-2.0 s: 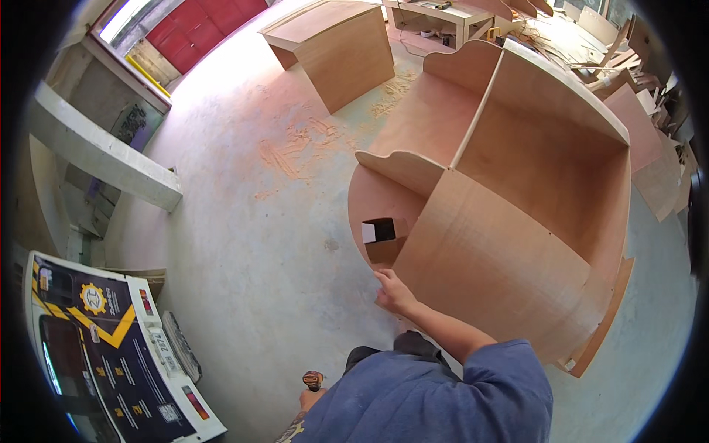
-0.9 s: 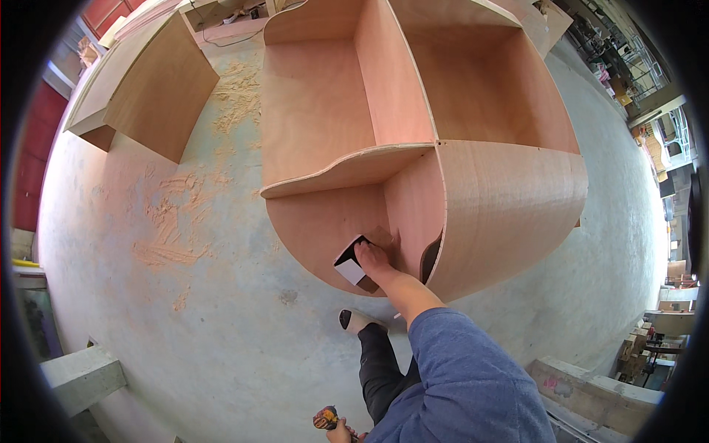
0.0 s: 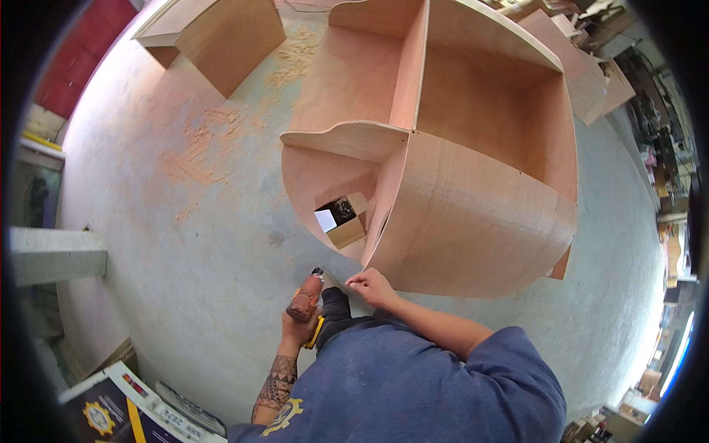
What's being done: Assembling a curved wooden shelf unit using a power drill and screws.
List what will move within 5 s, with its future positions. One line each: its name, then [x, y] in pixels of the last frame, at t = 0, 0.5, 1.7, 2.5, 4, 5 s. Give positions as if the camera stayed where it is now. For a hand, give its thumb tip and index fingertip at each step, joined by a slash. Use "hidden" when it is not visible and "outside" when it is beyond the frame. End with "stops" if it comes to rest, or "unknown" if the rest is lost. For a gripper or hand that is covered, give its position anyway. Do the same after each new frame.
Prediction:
yellow and red cordless drill: [307, 301] [364, 302] [453, 265] [501, 270] [435, 238] [476, 195]
curved plywood panel: [476, 218] [476, 218] [480, 221] [492, 229] [497, 179] [504, 175]
black screw: [349, 285] [381, 266] [464, 220] [493, 228] [440, 190] [466, 156]
left hand: [322, 309]/[313, 300] [380, 310]/[372, 296] [460, 268]/[460, 258] [504, 277]/[499, 267] [453, 242]/[447, 242] [485, 211]/[466, 189]
right hand: [352, 286]/[349, 282] [391, 256]/[386, 256] [499, 264]/[505, 266] [504, 236]/[505, 257] [469, 171]/[480, 114] [475, 176]/[487, 119]

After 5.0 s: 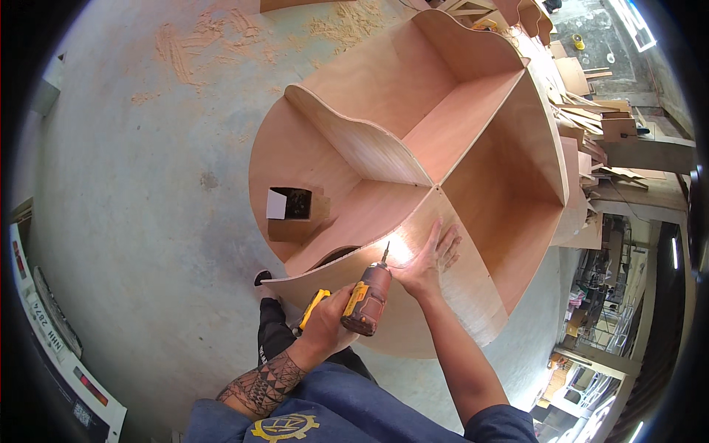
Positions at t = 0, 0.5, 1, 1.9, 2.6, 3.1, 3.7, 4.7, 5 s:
yellow and red cordless drill: [364, 299] [376, 296] [395, 294] [405, 288] [412, 281] [401, 278] [407, 280] [272, 140] [274, 149]
curved plywood panel: [419, 282] [420, 284] [423, 282] [429, 279] [431, 276] [431, 277] [432, 276] [412, 272] [419, 271]
left hand: [364, 320]/[358, 286] [364, 316]/[360, 285] [368, 308]/[362, 287] [367, 306]/[358, 290] [366, 293]/[364, 282] [363, 296]/[362, 280] [370, 291]/[360, 281] [272, 147]/[256, 137] [271, 156]/[257, 146]
right hand: [385, 268]/[444, 220] [381, 264]/[436, 218] [375, 268]/[431, 217] [372, 270]/[428, 218] [369, 272]/[425, 218] [368, 274]/[424, 219] [370, 274]/[425, 218] [376, 274]/[435, 218] [376, 273]/[434, 217]

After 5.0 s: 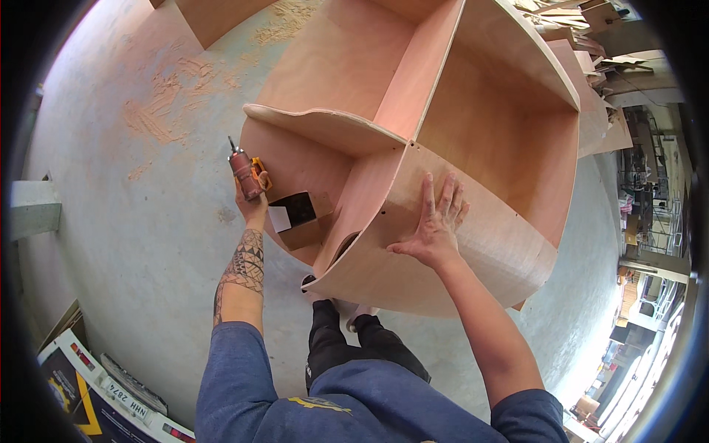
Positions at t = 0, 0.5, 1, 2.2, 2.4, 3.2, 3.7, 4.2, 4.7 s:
curved plywood panel: [434, 235] [427, 245] [428, 241] [431, 249] [432, 251] [434, 249] [421, 239] [419, 240] [410, 239]
left hand: [262, 175]/[248, 171] [273, 219]/[262, 213] [327, 277]/[317, 276] [322, 281]/[317, 281] [315, 281]/[308, 282] [318, 284]/[309, 287] [300, 289]/[277, 284] [344, 308]/[332, 301] [342, 320]/[330, 319]
right hand: [394, 250]/[429, 174] [398, 245]/[434, 169] [396, 264]/[421, 207] [400, 269]/[422, 214] [429, 276]/[472, 227] [430, 269]/[474, 225] [425, 267]/[471, 222] [436, 264]/[481, 223] unknown

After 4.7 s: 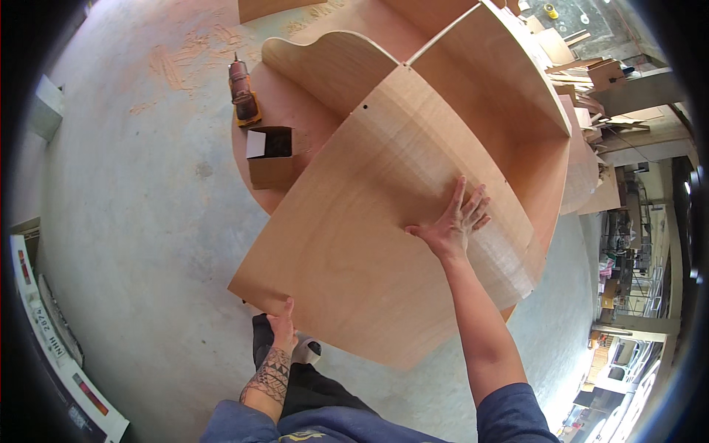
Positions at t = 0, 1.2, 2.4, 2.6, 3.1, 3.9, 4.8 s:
curved plywood panel: [388, 227] [394, 224] [397, 211] [398, 208] [394, 219] [390, 229] [391, 231]
left hand: [291, 300]/[278, 300] [295, 303]/[281, 307] [323, 196]/[307, 167] [348, 181]/[341, 146] [261, 216]/[242, 204] [268, 276]/[281, 274] [275, 266]/[289, 265]

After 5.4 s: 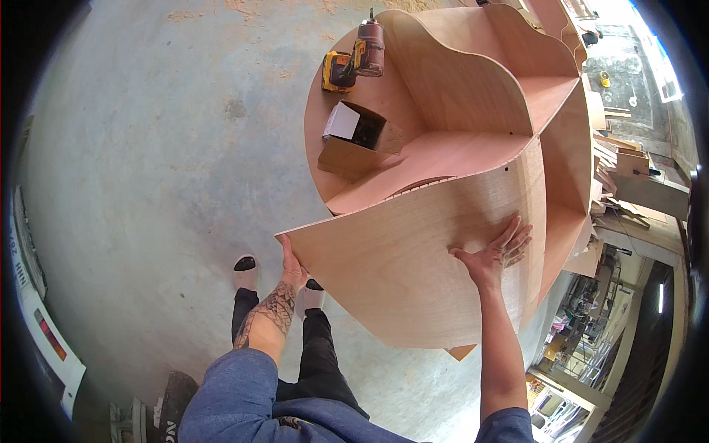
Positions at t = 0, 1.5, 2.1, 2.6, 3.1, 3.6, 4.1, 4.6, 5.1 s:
curved plywood panel: [438, 253] [446, 247] [447, 244] [460, 240] [468, 239] [476, 243] [477, 272] [458, 254] [473, 263]
left hand: [282, 233]/[304, 235] [414, 197]/[414, 173] [416, 197]/[414, 173] [436, 198]/[445, 165] [433, 198]/[443, 165] [422, 195]/[429, 164] [430, 210]/[451, 148] [421, 197]/[434, 139] [410, 185]/[408, 115]

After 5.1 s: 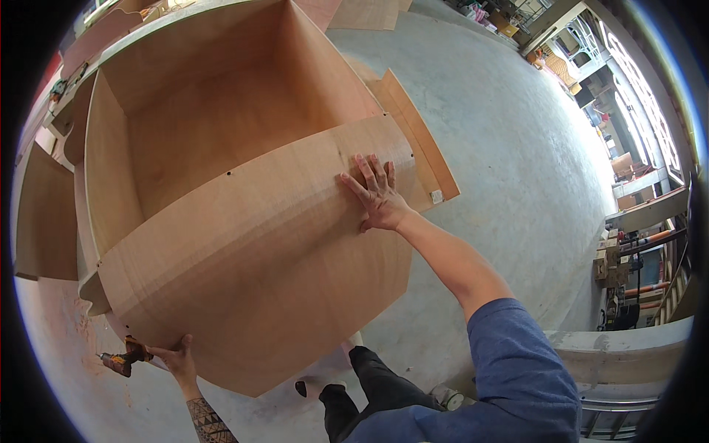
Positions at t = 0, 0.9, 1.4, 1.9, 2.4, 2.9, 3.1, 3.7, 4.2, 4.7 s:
curved plywood panel: [266, 255] [239, 274] [197, 311] [201, 322] [201, 324] [201, 328] [198, 328] [203, 318] stops
left hand: [188, 333]/[142, 336] [200, 328]/[153, 327] [188, 332]/[160, 325] [190, 336]/[173, 328] [194, 333]/[177, 320] [194, 333]/[177, 321] [188, 340]/[174, 327] [185, 323]/[184, 321] [139, 347]/[139, 345] [98, 338]/[101, 337]
right hand: [364, 230]/[341, 172] [221, 328]/[161, 284] [212, 317]/[156, 267] [220, 312]/[157, 265] unknown

